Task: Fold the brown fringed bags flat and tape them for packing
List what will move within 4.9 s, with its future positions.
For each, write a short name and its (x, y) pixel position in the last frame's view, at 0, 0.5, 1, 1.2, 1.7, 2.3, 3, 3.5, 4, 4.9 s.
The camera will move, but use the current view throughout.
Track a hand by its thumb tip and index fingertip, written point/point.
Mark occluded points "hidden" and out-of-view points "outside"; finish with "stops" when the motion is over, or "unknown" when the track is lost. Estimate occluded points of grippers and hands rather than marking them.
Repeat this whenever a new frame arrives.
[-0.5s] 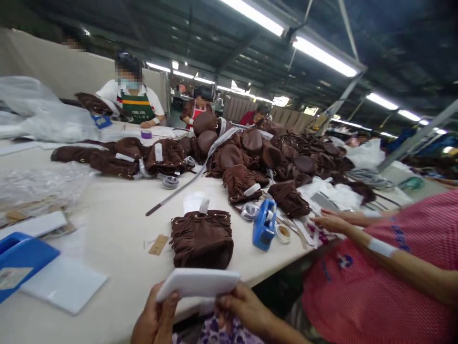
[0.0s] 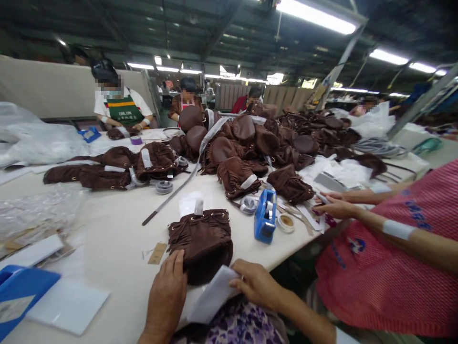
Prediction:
brown fringed bag: (201, 245) (203, 240) (206, 232) (211, 236) (205, 232) (202, 243) (200, 239) (180, 229) (175, 231) (178, 234)
white foam sheet: (213, 294) (212, 269) (216, 281) (212, 275) (212, 267) (222, 271) hidden hidden hidden (172, 255)
left hand: (183, 271)/(185, 252) (157, 248)/(164, 234) (229, 234)/(225, 239) (225, 218)/(222, 226) (204, 261)/(206, 239) (200, 278)/(209, 258) (197, 270)/(206, 258) (187, 270)/(195, 252) unknown
right hand: (234, 283)/(235, 283) (233, 261)/(233, 266) (235, 273)/(234, 277) (232, 267)/(232, 273) (227, 260)/(228, 267) (226, 260)/(227, 269) (215, 256)/(218, 259) (171, 217)/(178, 214) (171, 220)/(179, 217) (172, 226)/(177, 221)

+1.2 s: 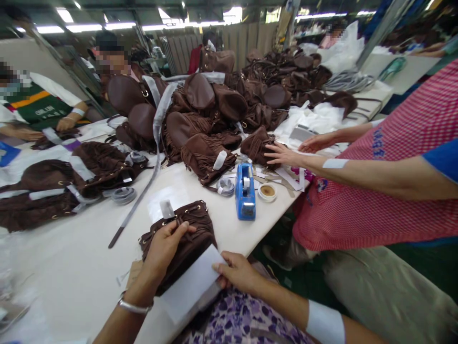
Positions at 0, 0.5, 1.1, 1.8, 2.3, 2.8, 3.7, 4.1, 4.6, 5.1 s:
brown fringed bag: (182, 243) (178, 238) (180, 247) (176, 245) (145, 245) (140, 250) (144, 252) (145, 251) (152, 249) (151, 252)
white foam sheet: (193, 284) (193, 272) (206, 269) hidden hidden hidden (147, 273) (150, 297) hidden hidden
left hand: (189, 221)/(192, 228) (179, 275)/(174, 251) (185, 287)/(187, 266) (178, 282)/(185, 265) (166, 287)/(169, 266) unknown
right hand: (215, 266)/(217, 270) (209, 259)/(213, 264) (208, 258)/(212, 264) (195, 259)/(199, 261) (134, 233)/(143, 225) (137, 235)/(146, 228) (141, 240)/(146, 232) (142, 235)/(148, 227) (143, 232)/(149, 225) (130, 229)/(132, 224)

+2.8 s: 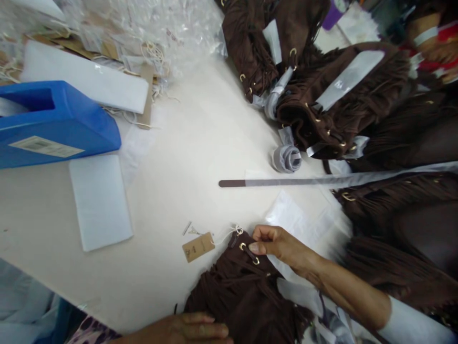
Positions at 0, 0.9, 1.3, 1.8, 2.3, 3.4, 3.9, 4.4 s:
brown fringed bag: (243, 301) (242, 311) (240, 306) (244, 311) (245, 337) outside outside outside
white foam sheet: hidden (207, 288) outside hidden hidden hidden outside outside
right hand: (252, 249)/(260, 250) (242, 248)/(252, 246) (249, 242)/(259, 241) (251, 241)/(261, 239) (264, 244)/(269, 237) outside outside outside

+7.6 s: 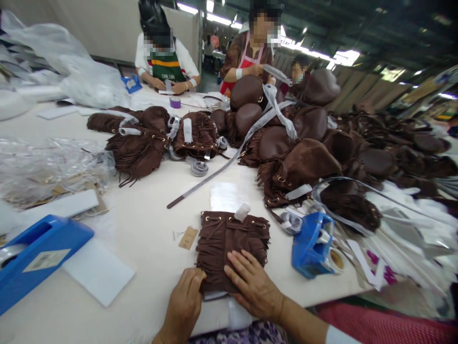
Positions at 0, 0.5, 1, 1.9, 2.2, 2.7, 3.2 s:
brown fringed bag: (231, 248) (232, 249) (235, 250) (245, 249) (247, 247) (249, 248) (258, 252)
white foam sheet: (215, 294) hidden hidden (258, 282) (257, 282) (258, 282) (254, 265)
left hand: (194, 286)/(209, 276) (213, 290)/(215, 275) (229, 281)/(238, 260) (259, 287)/(264, 267) (258, 282)/(263, 265) (265, 293)/(264, 265) (259, 274)/(264, 253)
right hand: (238, 295)/(226, 270) (237, 296)/(228, 270) (239, 293)/(231, 274) (269, 276)/(267, 270) (270, 276)/(268, 275) (269, 270)/(267, 262) (273, 273)/(271, 268)

